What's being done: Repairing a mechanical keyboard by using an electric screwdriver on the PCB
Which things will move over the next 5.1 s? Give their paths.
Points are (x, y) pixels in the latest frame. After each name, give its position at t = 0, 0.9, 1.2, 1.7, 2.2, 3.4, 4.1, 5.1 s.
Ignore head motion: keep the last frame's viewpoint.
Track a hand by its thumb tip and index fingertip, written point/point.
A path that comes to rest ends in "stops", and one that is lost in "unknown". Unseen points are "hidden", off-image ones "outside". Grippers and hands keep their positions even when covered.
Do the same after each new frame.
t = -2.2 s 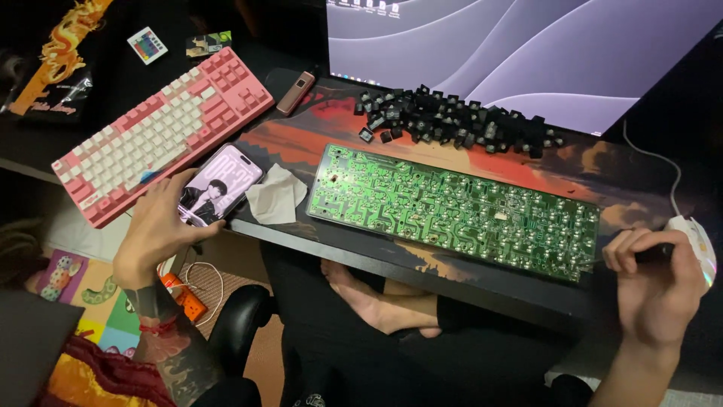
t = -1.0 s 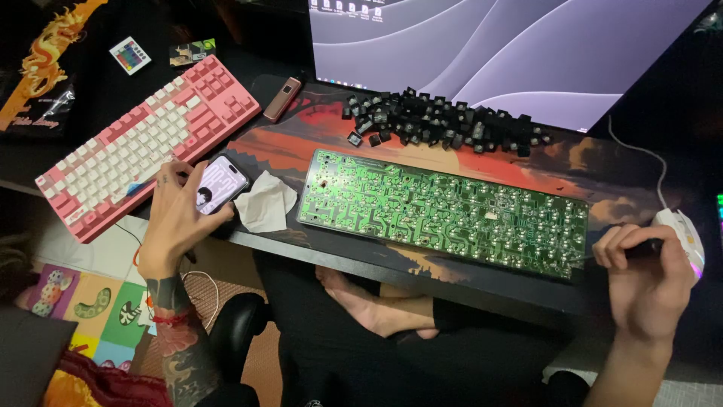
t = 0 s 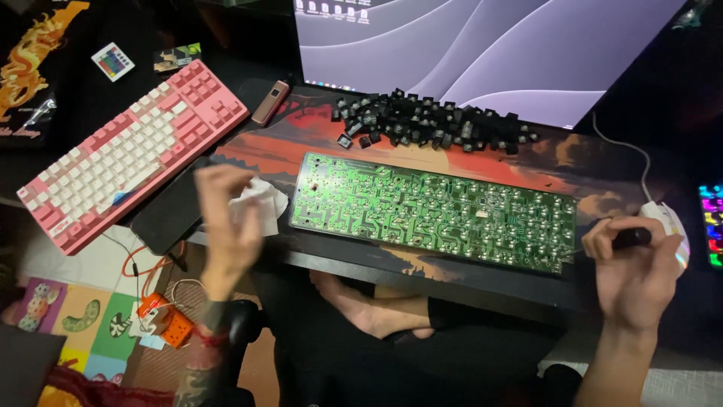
crumpled white tissue: (260, 207) (254, 215) (269, 216) (269, 209) (267, 197) (241, 203) stops
left hand: (251, 203)/(253, 174) (283, 215)/(284, 189) (261, 223)/(264, 189) (268, 196)/(257, 200) (257, 192)/(256, 176) (293, 200)/(293, 173) (301, 202)/(291, 169) (305, 200)/(297, 170)
right hand: (669, 232)/(617, 227) (661, 233)/(638, 225) (663, 235)/(648, 220) (653, 234)/(641, 223) (669, 233)/(631, 227) (656, 239)/(645, 226) (661, 234)/(639, 231) (668, 233)/(636, 225)

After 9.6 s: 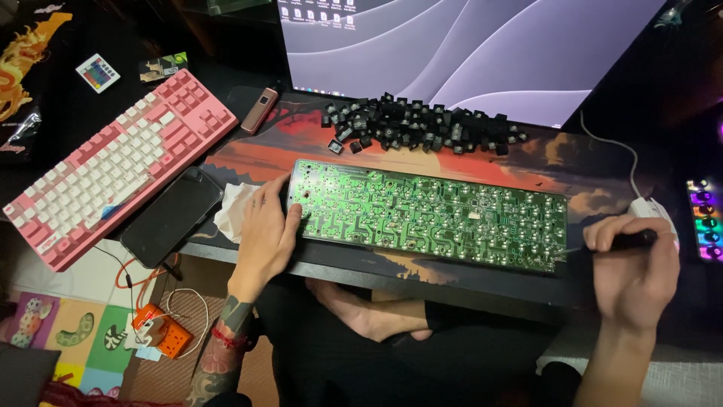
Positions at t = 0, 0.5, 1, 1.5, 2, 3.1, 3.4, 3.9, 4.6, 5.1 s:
black screwdriver: (619, 242) (617, 241) (614, 250) (613, 250) (610, 246) (606, 244) stops
right hand: (668, 233)/(629, 230) (652, 232)/(629, 226) (609, 242)/(649, 235) (638, 239)/(629, 239) (646, 244)/(634, 230) (639, 235)/(641, 225) (643, 235)/(635, 225) (643, 236)/(638, 224) (647, 236)/(630, 223) (638, 239)/(628, 226)

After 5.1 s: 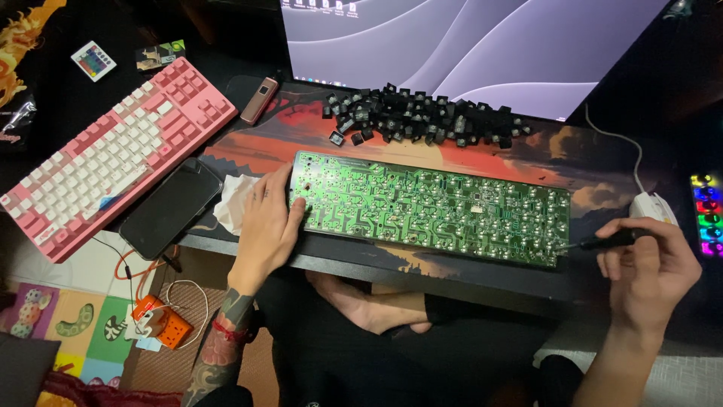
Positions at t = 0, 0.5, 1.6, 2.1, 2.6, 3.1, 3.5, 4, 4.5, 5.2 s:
black screwdriver: (608, 241) (605, 244) (622, 239) (620, 237) (620, 236) (620, 237) (619, 236) (620, 237) (619, 239) (606, 243)
right hand: (642, 236)/(632, 222) (631, 243)/(643, 228) (679, 231)/(631, 232) (660, 231)/(638, 225) (659, 233)/(639, 222) (657, 233)/(632, 223) (657, 230)/(631, 226) (657, 234)/(632, 227) (655, 237)/(638, 225) (618, 242)/(635, 235)

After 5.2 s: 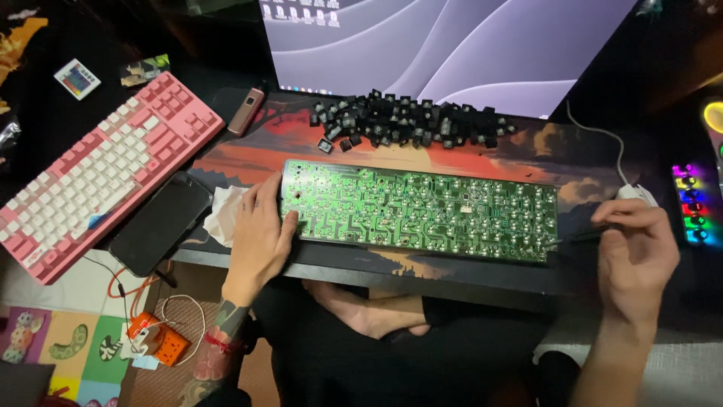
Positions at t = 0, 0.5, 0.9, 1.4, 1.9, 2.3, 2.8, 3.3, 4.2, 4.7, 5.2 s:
black screwdriver: (594, 233) (593, 236) (591, 230) (595, 232) (586, 240) (598, 244) (588, 253) (587, 245) (600, 229) (591, 237) (584, 226)
left hand: (296, 210)/(281, 172) (294, 209)/(277, 171) (291, 208)/(275, 169) (300, 215)/(278, 170) (303, 216)/(283, 172) (302, 217)/(281, 175) (301, 221)/(279, 180) (304, 229)/(289, 193) (437, 317)/(451, 309) (419, 333)/(426, 338) (436, 316)/(426, 337)
right hand: (605, 232)/(621, 223) (598, 234)/(610, 222) (614, 225)/(618, 211) (620, 222)/(615, 214) (595, 237)/(588, 233) (624, 239)/(617, 234) (619, 247)/(613, 239) (603, 231)/(601, 228) (634, 212)/(612, 209) (612, 237)/(605, 233) (579, 237)/(585, 218)

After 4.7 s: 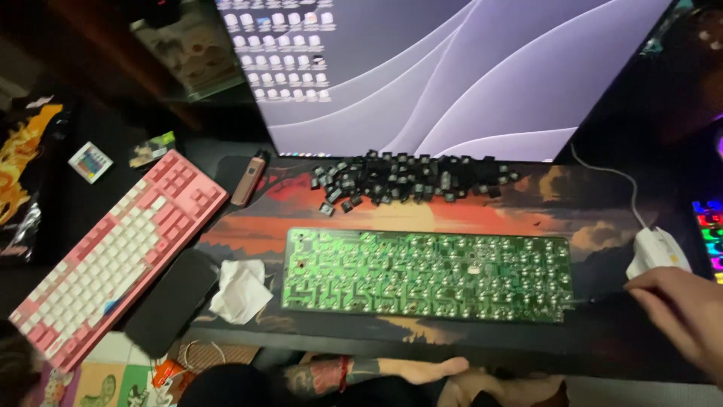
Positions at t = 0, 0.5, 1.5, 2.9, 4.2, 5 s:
black screwdriver: (616, 298) (607, 303) (612, 314) (620, 317) stops
left hand: (443, 400)/(450, 401) (458, 387)/outside outside (459, 364)/(461, 329) (428, 331)/(430, 317) (428, 329)/(431, 316)
right hand: (639, 299)/(632, 294) (602, 316)/(606, 293) (589, 330)/(606, 320) (583, 301)/(568, 302) (656, 311)/(628, 308) (649, 310)/(649, 308)

